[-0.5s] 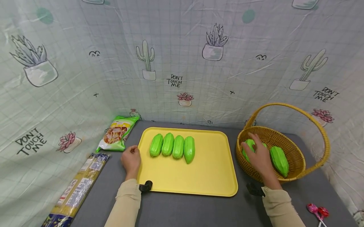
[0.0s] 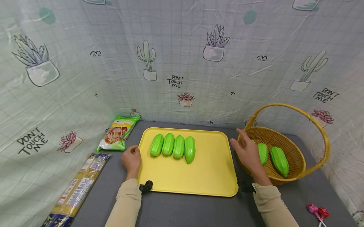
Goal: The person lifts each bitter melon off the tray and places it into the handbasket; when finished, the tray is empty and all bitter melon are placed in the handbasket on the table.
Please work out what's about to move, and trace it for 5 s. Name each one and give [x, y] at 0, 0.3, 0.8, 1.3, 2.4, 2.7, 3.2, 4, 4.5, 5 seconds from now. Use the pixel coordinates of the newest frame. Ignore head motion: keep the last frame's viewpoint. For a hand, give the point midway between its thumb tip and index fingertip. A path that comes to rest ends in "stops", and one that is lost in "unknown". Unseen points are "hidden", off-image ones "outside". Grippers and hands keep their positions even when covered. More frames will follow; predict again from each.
green bitter melon: [189, 149] [189, 149] [189, 149] [189, 149] [189, 148] [189, 147] [189, 147] [191, 145] [194, 144] [201, 141]
right hand: [234, 134] [225, 135] [211, 138] [201, 139] [187, 149] [185, 149] [185, 150] [188, 149] [192, 148] [199, 145]

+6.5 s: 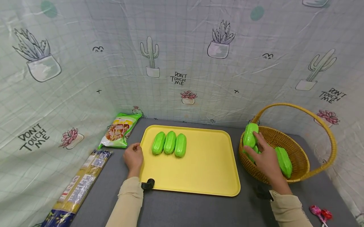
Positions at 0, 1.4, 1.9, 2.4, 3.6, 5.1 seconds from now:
green bitter melon: [250, 137] [277, 149] [276, 152] [277, 152] stops
right hand: [249, 139] [275, 150] [274, 152] [276, 152] [268, 148] [224, 141]

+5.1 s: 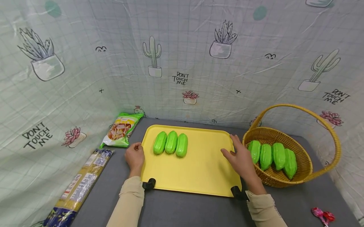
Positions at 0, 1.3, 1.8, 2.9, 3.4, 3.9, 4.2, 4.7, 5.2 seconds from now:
green bitter melon: [182, 145] [182, 145] [182, 145] [182, 145] [181, 146] [181, 146] [181, 146] [184, 144] [189, 141]
right hand: [225, 142] [202, 142] [192, 143] [181, 141] [177, 143] [177, 144] [177, 144] [180, 143] [185, 141]

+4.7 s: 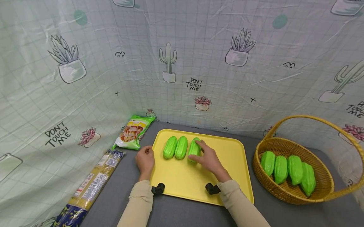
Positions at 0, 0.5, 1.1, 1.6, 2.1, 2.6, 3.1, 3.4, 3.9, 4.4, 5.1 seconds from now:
green bitter melon: [195, 150] [200, 147] [210, 145] [220, 144] [229, 144] [238, 145] [248, 147] [258, 148] [278, 153] [288, 159] [291, 163]
right hand: [191, 148] [196, 146] [207, 145] unknown

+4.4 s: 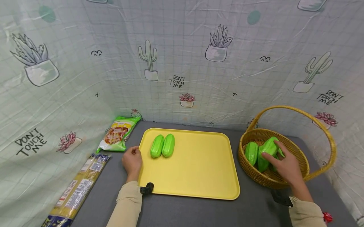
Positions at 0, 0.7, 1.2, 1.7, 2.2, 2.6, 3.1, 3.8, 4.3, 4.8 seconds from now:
green bitter melon: [268, 149] [272, 152] [270, 153] [272, 154] [275, 153] [273, 153] [271, 154] stops
right hand: [269, 146] [272, 149] [269, 150] [271, 152] [275, 151] [274, 151] [272, 152] [274, 149] [269, 145] [254, 140]

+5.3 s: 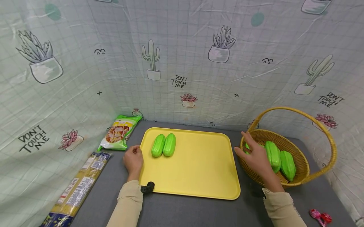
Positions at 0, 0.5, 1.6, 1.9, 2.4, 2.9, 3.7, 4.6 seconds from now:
right hand: [237, 140] [216, 137] [195, 139] [190, 141] [181, 143] [175, 145] [168, 146] [164, 149]

